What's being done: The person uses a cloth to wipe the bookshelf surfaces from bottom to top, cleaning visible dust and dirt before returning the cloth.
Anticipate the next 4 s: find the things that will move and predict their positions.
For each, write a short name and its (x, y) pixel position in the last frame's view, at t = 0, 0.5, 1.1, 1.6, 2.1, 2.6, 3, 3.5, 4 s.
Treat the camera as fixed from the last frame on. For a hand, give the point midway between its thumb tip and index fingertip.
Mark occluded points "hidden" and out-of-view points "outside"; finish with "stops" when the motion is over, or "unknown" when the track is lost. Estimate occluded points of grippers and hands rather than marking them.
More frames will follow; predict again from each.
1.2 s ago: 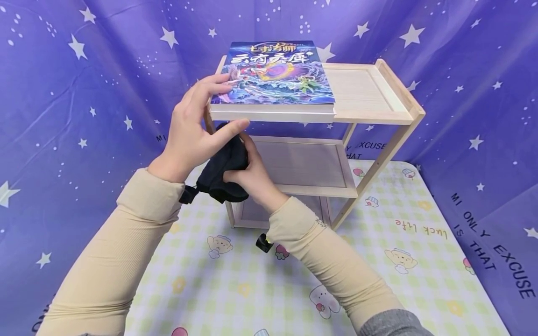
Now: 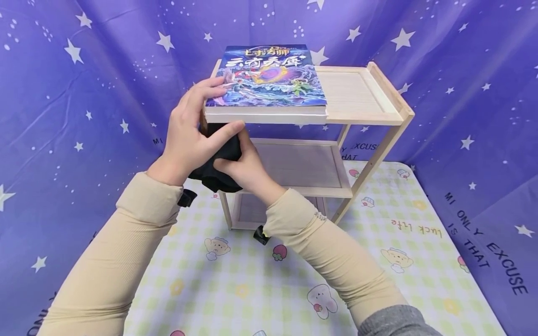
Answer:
black cleaning cloth: (217, 162) (217, 164) (219, 173) (222, 177) (222, 178) (226, 182) (229, 172) (229, 163) (231, 160)
right hand: (227, 145) (229, 145) (232, 156) (232, 162) (231, 164) (228, 156) (235, 148) (235, 142) (235, 136)

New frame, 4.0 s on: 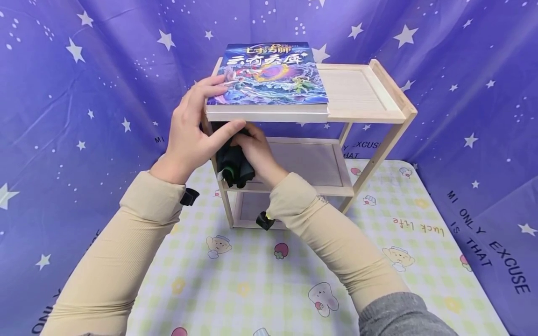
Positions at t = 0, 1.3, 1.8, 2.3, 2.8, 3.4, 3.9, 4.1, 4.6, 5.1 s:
black cleaning cloth: (232, 159) (225, 171) (227, 176) (230, 172) (230, 168) (230, 165) (231, 159) (231, 156) (230, 160) (225, 175)
right hand: (236, 135) (233, 160) (237, 167) (240, 156) (235, 150) (230, 149) (234, 143) (235, 138) (236, 133) (235, 156)

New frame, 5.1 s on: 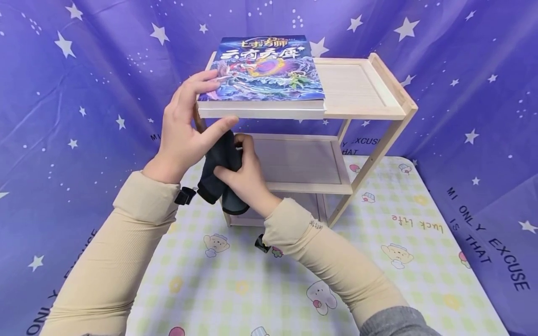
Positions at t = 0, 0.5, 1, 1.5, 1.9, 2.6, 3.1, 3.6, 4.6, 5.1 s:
black cleaning cloth: (219, 174) (224, 184) (235, 196) (239, 221) (249, 227) (243, 215) (234, 220) (223, 220) (210, 212) (215, 214)
right hand: (230, 154) (235, 172) (252, 186) (260, 208) (267, 215) (260, 197) (249, 199) (246, 205) (225, 189) (223, 192)

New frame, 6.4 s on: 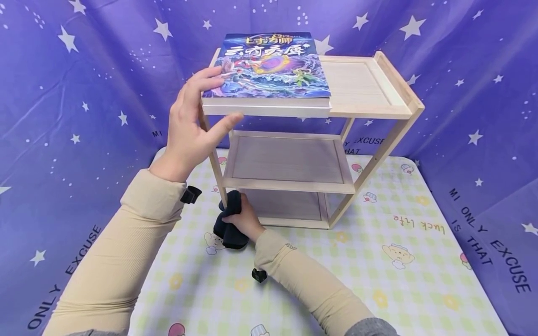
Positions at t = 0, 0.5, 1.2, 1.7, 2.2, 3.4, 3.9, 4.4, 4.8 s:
black cleaning cloth: (230, 221) (231, 221) (230, 215) (228, 212) (228, 214) (234, 221) (234, 213) (232, 204) (230, 199)
right hand: (234, 208) (237, 208) (238, 198) (235, 195) (238, 196) (244, 206) (243, 197) (242, 190) (239, 192)

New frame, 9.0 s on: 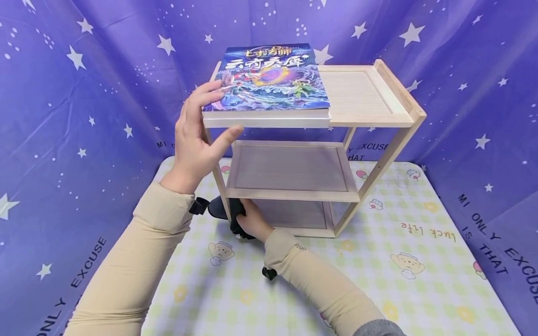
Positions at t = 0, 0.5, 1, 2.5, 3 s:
black cleaning cloth: (233, 214) (236, 217) (242, 219) (302, 242) (307, 255)
right hand: (244, 204) (247, 209) (257, 208) (316, 233) (323, 248)

